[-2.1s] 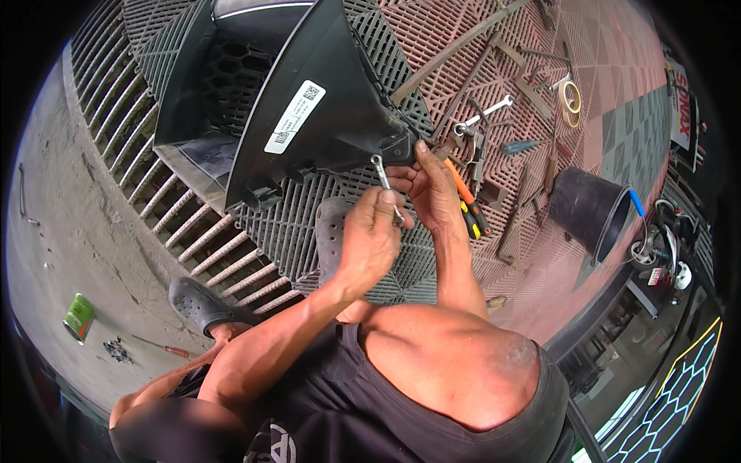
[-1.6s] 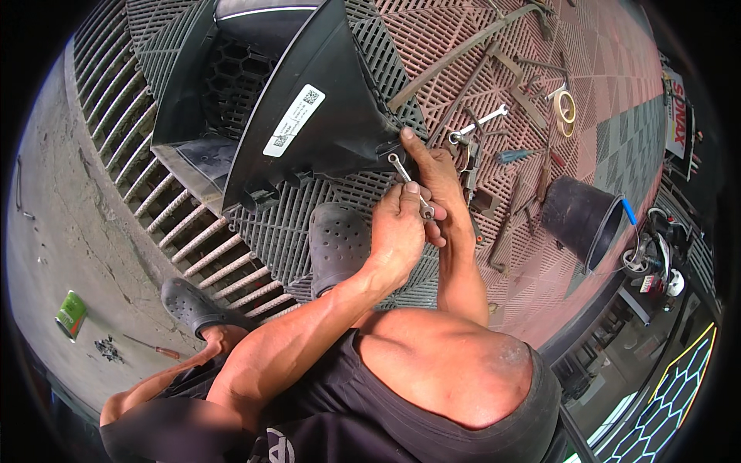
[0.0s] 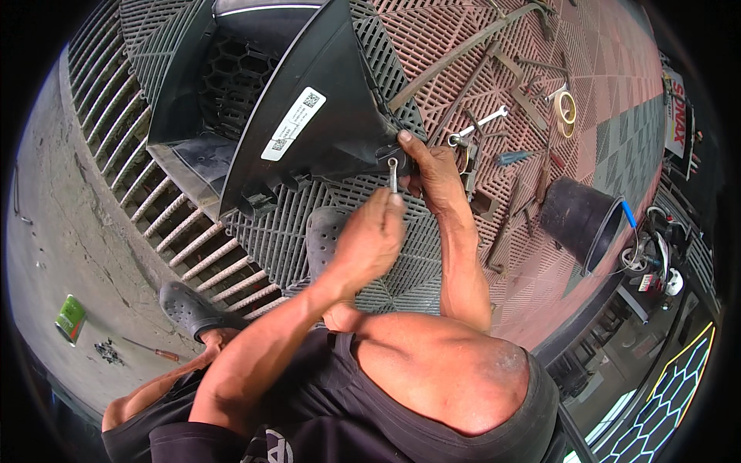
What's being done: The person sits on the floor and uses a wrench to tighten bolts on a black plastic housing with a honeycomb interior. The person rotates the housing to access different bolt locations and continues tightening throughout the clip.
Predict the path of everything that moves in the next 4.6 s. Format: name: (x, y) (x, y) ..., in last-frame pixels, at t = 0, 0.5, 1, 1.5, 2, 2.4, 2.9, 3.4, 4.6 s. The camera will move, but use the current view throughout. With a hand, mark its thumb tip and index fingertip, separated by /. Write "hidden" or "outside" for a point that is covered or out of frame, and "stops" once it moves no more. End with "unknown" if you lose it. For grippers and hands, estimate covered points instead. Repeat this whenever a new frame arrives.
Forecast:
small silver combination wrench: (394, 188) (390, 203) (414, 187) (370, 180) (402, 195) (405, 193) (360, 191) (412, 190) (412, 192)
left hand: (396, 199)/(397, 209) (392, 207)/(405, 225) (415, 185)/(437, 196) (358, 188)/(358, 186) (404, 196)/(418, 204) (409, 192)/(426, 203) (361, 197)/(372, 210) (415, 187)/(433, 194) (416, 189)/(435, 198)

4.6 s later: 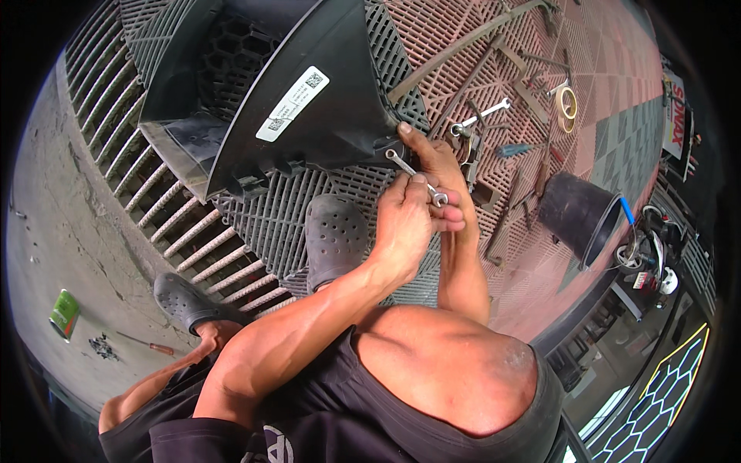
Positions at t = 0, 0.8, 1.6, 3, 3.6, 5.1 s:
small silver combination wrench: (416, 177) (363, 181) (415, 171) (406, 174) (362, 165) (378, 163)
black plastic housing with honeycomb grille: (267, 90) (267, 85) (269, 86) (266, 82) (266, 74) (286, 46)
left hand: (420, 174)/(439, 183) (365, 189)/(375, 202) (420, 166)/(441, 174) (408, 175)/(429, 178) (355, 172)/(348, 181) (375, 178)/(392, 179)
right hand: (404, 125)/(400, 156) (398, 121)/(386, 148) (400, 125)/(397, 155) (396, 123)/(393, 155) (394, 121)/(384, 154) (407, 119)/(387, 148)

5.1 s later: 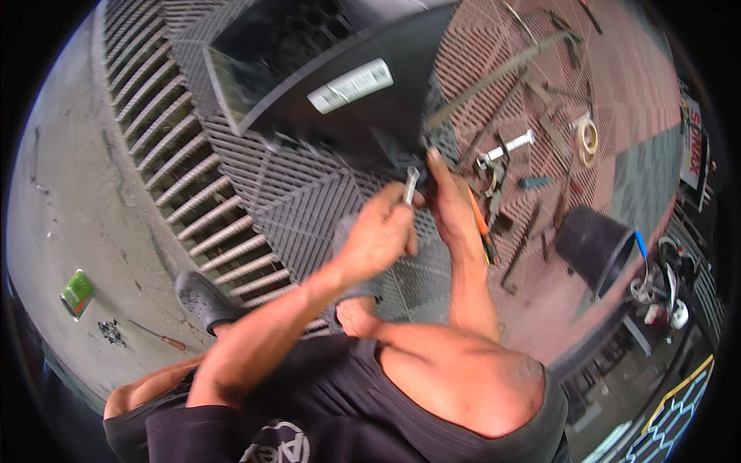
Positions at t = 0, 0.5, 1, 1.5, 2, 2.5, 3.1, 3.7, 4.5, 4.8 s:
small silver combination wrench: (410, 192) (416, 180) (413, 184) (372, 202) hidden hidden hidden (188, 164) (56, 239) (50, 218)
black plastic housing with honeycomb grille: (330, 69) (327, 60) (325, 64) (301, 67) (288, 90) (269, 132) (277, 119) (272, 106) stops
left hand: (407, 206)/(421, 208) (415, 183)/(414, 199) (411, 191)/(407, 204) (387, 210)/(380, 222) (185, 114)/(252, 104) (115, 156)/(188, 116) (241, 154)/(250, 149) (189, 159)/(212, 166) (56, 238)/(59, 240) (53, 216)/(48, 213)
right hand: (439, 152)/(418, 178) (438, 136)/(403, 139) (440, 134)/(404, 133) (468, 126)/(428, 118) (479, 134)/(452, 127) (467, 104)/(441, 104) (472, 46)/(436, 51) (459, 36)/(432, 42) (549, 169)/(545, 168) (531, 250)/(527, 250)

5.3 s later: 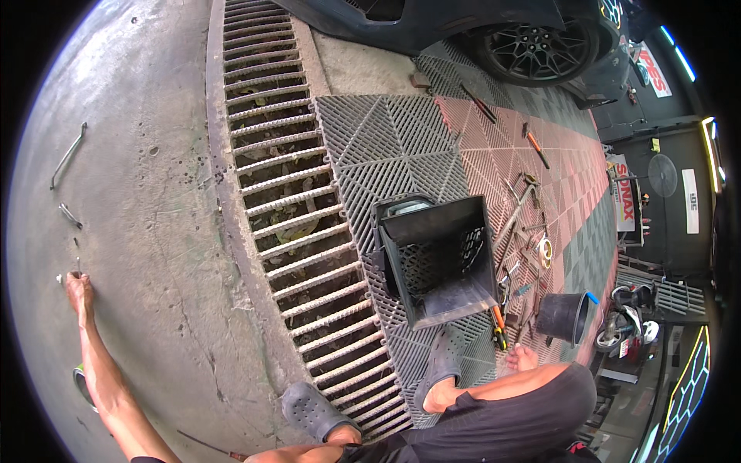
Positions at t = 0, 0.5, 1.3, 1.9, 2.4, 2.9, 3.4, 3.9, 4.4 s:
small silver combination wrench: (79, 266) (133, 266) (438, 289) (417, 269) (382, 309) (389, 308) (397, 306) (405, 305) (405, 300)
black plastic housing with honeycomb grille: (435, 259) (435, 259) (435, 259) (435, 259) (442, 243) (441, 244) (441, 244) (450, 238) (449, 233)
left hand: (81, 274)/(78, 272) (131, 274)/(125, 269) (462, 310)/(449, 310) (453, 270)/(445, 278) (391, 302)/(401, 307) (399, 299)/(409, 313) (408, 302)/(419, 310) (422, 295)/(428, 303) (422, 292)/(428, 295)
right hand: (517, 344)/(512, 348) (506, 335)/(500, 341) (484, 324)/(484, 310) (458, 277)/(444, 257) (423, 305)/(413, 299) (428, 303)/(421, 293) (428, 301)/(423, 292) (437, 293)/(433, 289) (438, 292)/(436, 286)

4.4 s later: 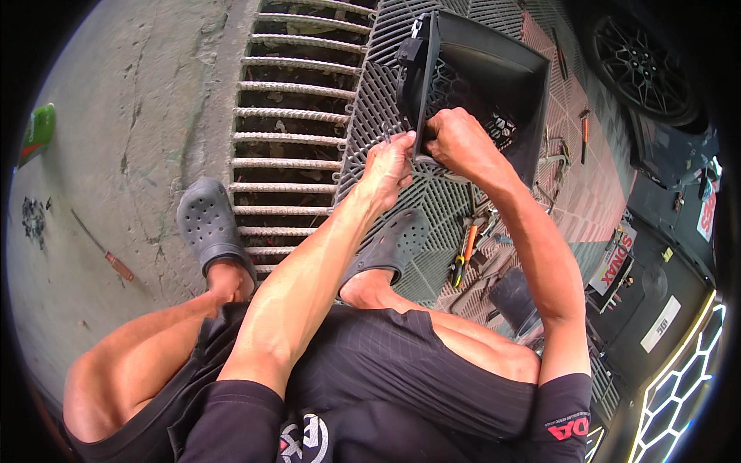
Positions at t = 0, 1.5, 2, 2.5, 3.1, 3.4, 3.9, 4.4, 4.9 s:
small silver combination wrench: (387, 134) (417, 122) (418, 124) (416, 123) (416, 125) (416, 126) (406, 126) (401, 128) (393, 128)
black plastic housing with honeycomb grille: (475, 98) (503, 80) (508, 84) (505, 84) (501, 84) (499, 86) (493, 91) (485, 99) (480, 98)
left hand: (412, 135)/(416, 143) (454, 135)/(446, 124) (452, 138)/(444, 127) (450, 137)/(442, 127) (449, 137)/(442, 129) (448, 138)/(440, 132) (438, 134)/(429, 129) (432, 141)/(422, 137) (421, 137)/(414, 136)
right hand: (432, 142)/(432, 136) (464, 136)/(466, 127) (468, 138)/(467, 126) (468, 136)/(468, 126) (461, 137)/(469, 130) (460, 140)/(467, 131) (452, 141)/(454, 131) (452, 150)/(455, 141) (445, 144)/(441, 135)

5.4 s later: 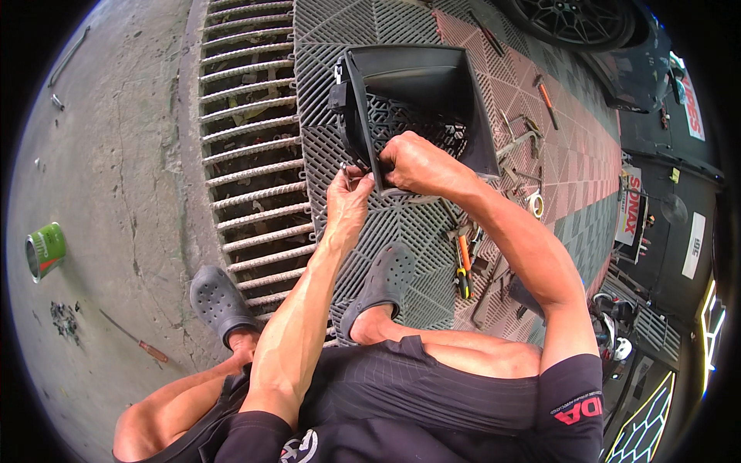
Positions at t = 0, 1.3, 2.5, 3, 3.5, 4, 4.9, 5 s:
small silver combination wrench: (346, 176) (337, 170) (350, 163) (344, 160) (326, 169) (291, 159) (377, 89) (378, 115)
black plastic housing with honeycomb grille: (415, 118) (425, 118) (436, 116) (431, 116) (393, 122) (389, 132) stops
left hand: (372, 174)/(367, 175) (362, 176)/(359, 175) (376, 166)/(372, 163) (369, 164)/(365, 160) (350, 167)/(350, 168) (293, 156)/(295, 150) (312, 125)/(317, 111) (298, 149)/(304, 146)
right hand: (395, 175)/(389, 168) (395, 178)/(391, 174) (410, 174)/(407, 169) (399, 175)/(400, 171) (377, 173)/(363, 168) (368, 150)/(357, 145) (368, 90)/(358, 96) (376, 119)/(378, 124)

